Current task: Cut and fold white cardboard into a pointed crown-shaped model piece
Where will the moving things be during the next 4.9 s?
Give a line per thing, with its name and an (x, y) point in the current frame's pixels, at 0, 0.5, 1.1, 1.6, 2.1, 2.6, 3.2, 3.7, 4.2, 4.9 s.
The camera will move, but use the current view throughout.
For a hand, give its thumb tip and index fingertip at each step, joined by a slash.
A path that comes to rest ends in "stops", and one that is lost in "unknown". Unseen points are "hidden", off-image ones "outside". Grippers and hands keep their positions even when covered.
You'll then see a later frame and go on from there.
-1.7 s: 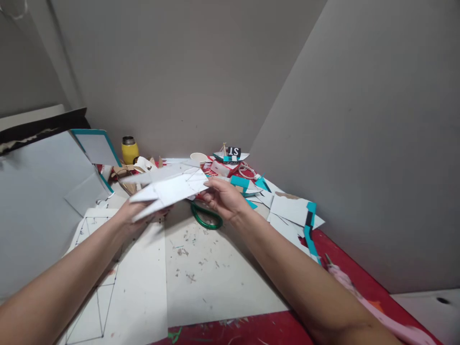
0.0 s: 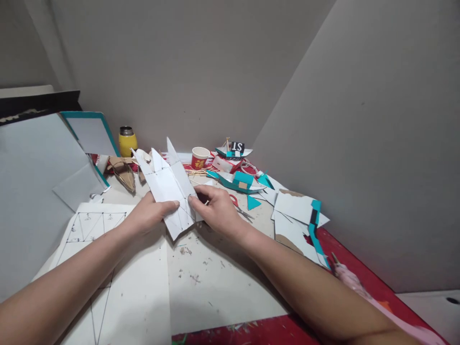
white three-pointed cardboard cutout: (168, 190) (172, 190) (171, 189) (170, 180) (164, 176) (161, 179) (157, 179) (157, 178) (159, 175) (175, 180)
left hand: (181, 203)/(181, 191) (188, 210)/(190, 208) (185, 212)/(189, 208) (186, 199)/(186, 190) (179, 193)/(180, 186) (179, 200)/(177, 190) (181, 196)/(177, 187) (179, 195)/(178, 186) (179, 197)/(178, 188) (184, 202)/(187, 197)
right hand: (192, 198)/(196, 206) (191, 202)/(194, 211) (189, 204)/(191, 211) (195, 181)/(200, 198) (189, 203)/(192, 208) (191, 204)/(201, 212) (187, 202)/(190, 202) (190, 194)/(192, 201) (184, 200)/(189, 206) (191, 199)/(197, 209)

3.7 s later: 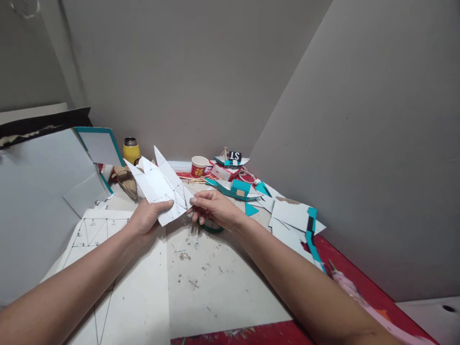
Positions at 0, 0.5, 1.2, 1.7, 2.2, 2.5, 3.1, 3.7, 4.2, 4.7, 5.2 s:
white three-pointed cardboard cutout: (159, 186) (161, 183) (175, 188) (174, 189) (179, 182) (178, 182) (179, 183) (187, 186) (187, 189) stops
left hand: (179, 202)/(178, 194) (179, 204)/(179, 195) (183, 208)/(187, 203) (182, 210)/(184, 207) (179, 200)/(181, 195) (179, 199)/(182, 193) (177, 198)/(180, 193) (181, 203)/(187, 200) (181, 207)/(183, 213) (175, 194)/(175, 215) (175, 193)/(182, 194)
right hand: (189, 201)/(192, 208) (184, 206)/(189, 212) (190, 206)/(196, 215) (189, 206)/(201, 217) (198, 193)/(206, 207) (197, 192)/(200, 204) (195, 192)/(199, 204) (191, 201)/(188, 202) (191, 203)/(190, 209) (191, 203)/(189, 205) (186, 205)/(184, 205)

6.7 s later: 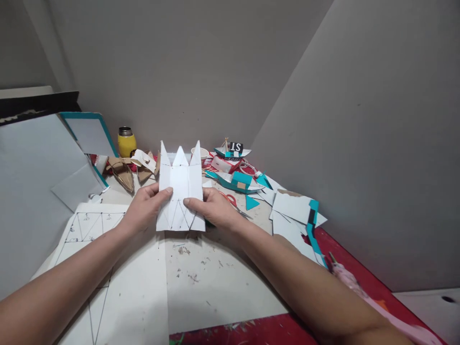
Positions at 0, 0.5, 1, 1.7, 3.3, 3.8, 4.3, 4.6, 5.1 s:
white three-pointed cardboard cutout: (180, 186) (185, 180) (182, 177) (172, 174) (182, 229) (189, 237) (193, 245) (195, 250) (195, 254)
left hand: (176, 188)/(179, 185) (176, 202)/(182, 193) (175, 198)/(180, 190) (176, 197)/(179, 196) (170, 184)/(182, 180) unknown
right hand: (184, 203)/(181, 203) (190, 193)/(187, 194) unknown

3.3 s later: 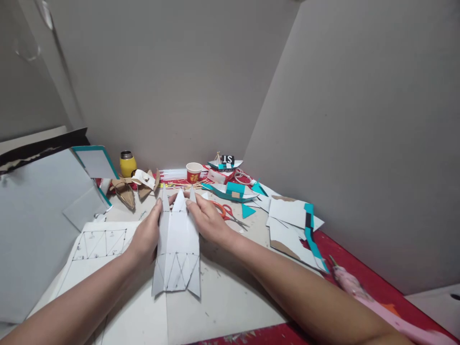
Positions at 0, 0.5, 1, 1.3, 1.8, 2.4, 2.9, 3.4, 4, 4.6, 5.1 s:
white three-pointed cardboard cutout: (178, 240) (184, 246) (186, 254) (188, 258) (189, 262) (177, 266) (180, 275) (178, 269) (206, 193) (202, 186) (190, 185)
right hand: (187, 199)/(174, 198) (188, 199)/(180, 187) (191, 196)/(176, 189) (188, 198)/(181, 197) (188, 200)/(182, 197) (187, 198)/(184, 201) (193, 195)/(193, 211) (201, 190)/(202, 208) (268, 151)/(251, 169) (272, 148)/(252, 169) (259, 156)/(244, 175)

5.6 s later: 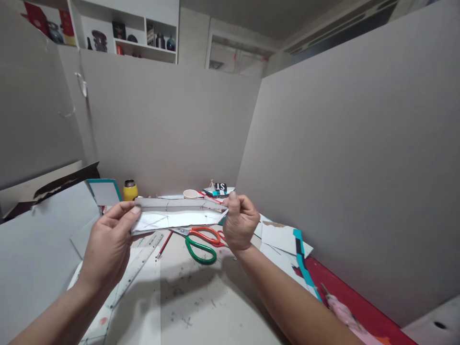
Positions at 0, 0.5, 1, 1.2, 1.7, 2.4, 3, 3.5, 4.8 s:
white three-pointed cardboard cutout: (181, 215) (177, 215) (178, 215) (178, 215) (177, 215) (178, 215) (181, 223) (172, 273) (175, 285)
left hand: (146, 205)/(142, 206) (139, 205)/(137, 205) (140, 205)/(140, 207) (139, 206)/(138, 209) (137, 205)/(135, 205) (138, 204)/(139, 202) (154, 213)/(159, 210) (170, 228)/(185, 235) (177, 234)/(188, 238)
right hand: (232, 193)/(226, 209) (230, 195)/(225, 211) (228, 196)/(225, 213) (229, 196)/(225, 213) (230, 196)/(224, 211) (227, 194)/(224, 209) (225, 192)/(224, 208) (200, 210)/(204, 223) (179, 228)/(179, 240)

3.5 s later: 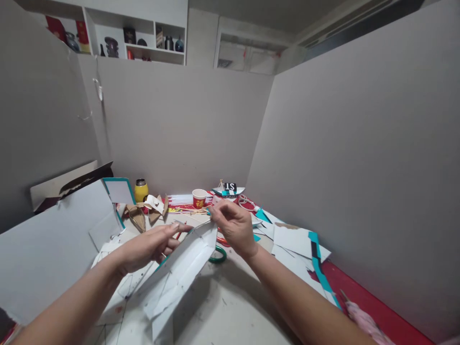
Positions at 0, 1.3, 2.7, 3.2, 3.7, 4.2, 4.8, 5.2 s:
white three-pointed cardboard cutout: (184, 266) (186, 279) (188, 282) (189, 288) (169, 252) (157, 235) stops
left hand: (182, 224)/(195, 232) (187, 231)/(199, 236) (188, 236)/(199, 248) (187, 238)/(196, 241) (162, 219)/(171, 219) (142, 207)/(151, 205) stops
right hand: (211, 208)/(215, 220) (190, 224)/(190, 236) (188, 228)/(178, 232) (186, 230)/(177, 234) (192, 225)/(187, 220) (175, 272)/(173, 237) (182, 253)/(173, 244) (183, 257)/(170, 243)

